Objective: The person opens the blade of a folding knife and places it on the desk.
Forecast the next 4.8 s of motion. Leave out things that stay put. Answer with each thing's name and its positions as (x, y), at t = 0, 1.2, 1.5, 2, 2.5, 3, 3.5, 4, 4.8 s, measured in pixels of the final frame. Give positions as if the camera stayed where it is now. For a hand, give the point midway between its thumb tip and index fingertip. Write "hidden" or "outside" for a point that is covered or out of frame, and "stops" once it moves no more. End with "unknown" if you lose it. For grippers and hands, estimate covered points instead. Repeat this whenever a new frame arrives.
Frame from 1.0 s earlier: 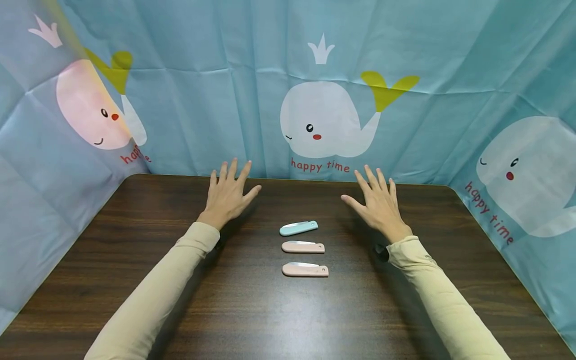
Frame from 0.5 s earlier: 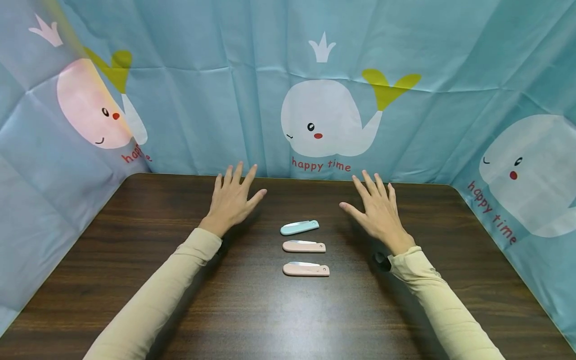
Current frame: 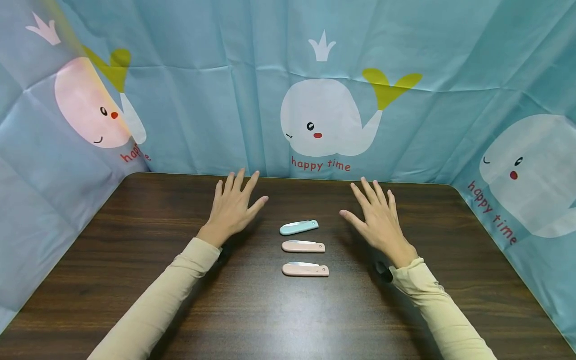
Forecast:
pink folding knife: (306, 269) (306, 269) (306, 269) (306, 269) (306, 269) (306, 269) (306, 271) (306, 272) (308, 257)
left hand: (256, 185) (270, 216) (274, 223) (279, 234) (282, 248) (283, 263) (283, 272) (284, 272) (292, 251)

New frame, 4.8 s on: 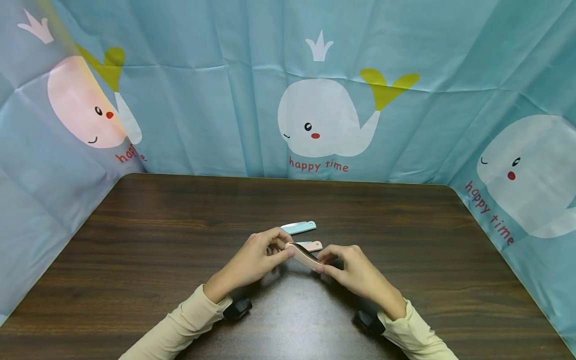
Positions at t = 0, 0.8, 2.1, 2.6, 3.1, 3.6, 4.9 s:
pink folding knife: (305, 258) (310, 268) (310, 272) (313, 278) (309, 275) (307, 262) (302, 254)
left hand: (289, 252) (296, 261) (295, 264) (299, 271) (295, 269) (287, 256) (278, 245)
right hand: (311, 268) (309, 263) (311, 259) (306, 265) (313, 261) (326, 250) (330, 247)

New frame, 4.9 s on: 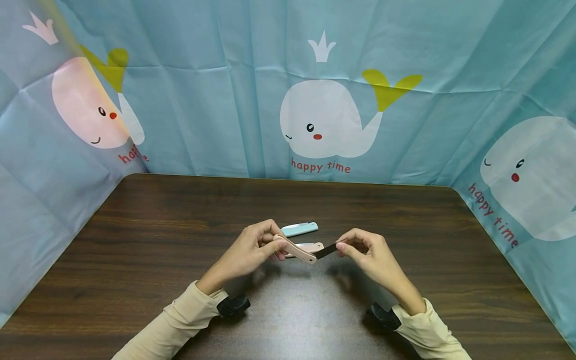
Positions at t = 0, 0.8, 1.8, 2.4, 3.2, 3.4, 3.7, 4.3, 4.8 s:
pink folding knife: (304, 255) (303, 237) (306, 233) (306, 233) (303, 223) (301, 215) (298, 208) (294, 201) (292, 200)
left hand: (280, 246) (271, 230) (273, 232) (272, 232) (266, 225) (264, 217) (263, 209) (260, 202) (259, 202)
right hand: (332, 248) (334, 247) (340, 237) (342, 234) (336, 218) (333, 209) (329, 202) (324, 197) (318, 197)

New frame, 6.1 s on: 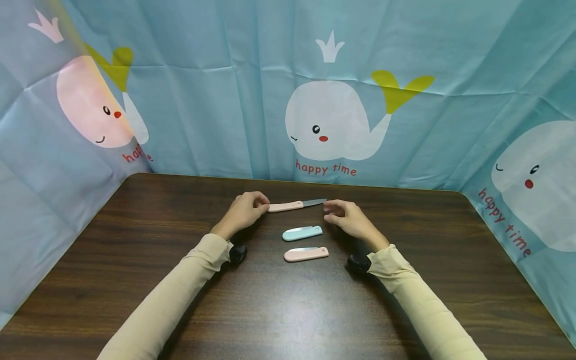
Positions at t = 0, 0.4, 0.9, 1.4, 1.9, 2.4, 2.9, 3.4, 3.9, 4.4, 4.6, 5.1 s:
light blue folding knife: (302, 233) (302, 233) (304, 233) (303, 234) (304, 236) (302, 231) (300, 240) (302, 249) (305, 250) (306, 246) (306, 246) (310, 253)
left hand: (263, 206) (272, 218) (282, 233) (282, 238) (282, 238) (282, 229) (282, 237) (283, 247) (288, 248) (290, 240) (290, 241) (293, 249)
right hand: (319, 212) (314, 221) (310, 228) (310, 233) (309, 236) (308, 233) (307, 243) (309, 252) (311, 252) (307, 249) stops

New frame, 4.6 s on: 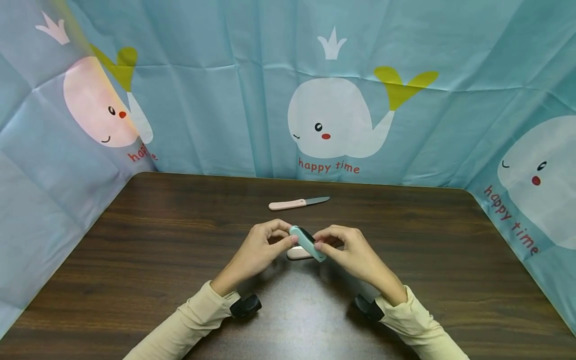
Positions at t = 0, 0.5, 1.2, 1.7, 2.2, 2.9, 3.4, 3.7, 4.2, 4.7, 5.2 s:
light blue folding knife: (308, 243) (312, 251) (314, 258) (313, 256) (313, 255) (313, 263) (312, 260) (311, 256) (309, 244) (305, 232) (301, 221)
left hand: (292, 239) (296, 247) (300, 256) (299, 255) (295, 252) (298, 255) (295, 254) (291, 247) (285, 237) (277, 225) (270, 217)
right hand: (308, 245) (305, 246) (302, 250) (305, 248) (311, 240) (307, 245) (314, 242) (322, 236) (332, 226) (337, 223) (335, 227)

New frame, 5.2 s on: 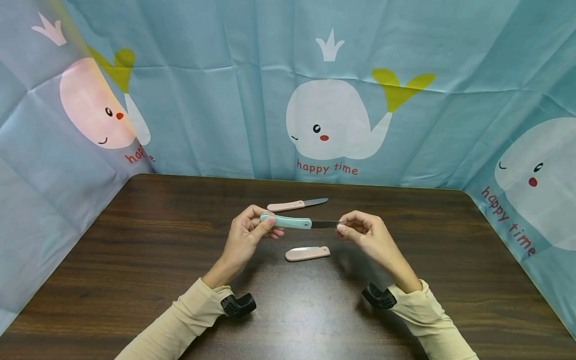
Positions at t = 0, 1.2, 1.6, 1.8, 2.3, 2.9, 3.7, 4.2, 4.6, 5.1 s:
left hand: (268, 219) (267, 226) (268, 229) (267, 227) (265, 221) (266, 220) (265, 219) (274, 230) (280, 239) (286, 251)
right hand: (333, 229) (334, 226) (333, 222) (331, 220) (326, 213) (326, 210) (329, 212) (327, 226) (323, 242) (319, 252)

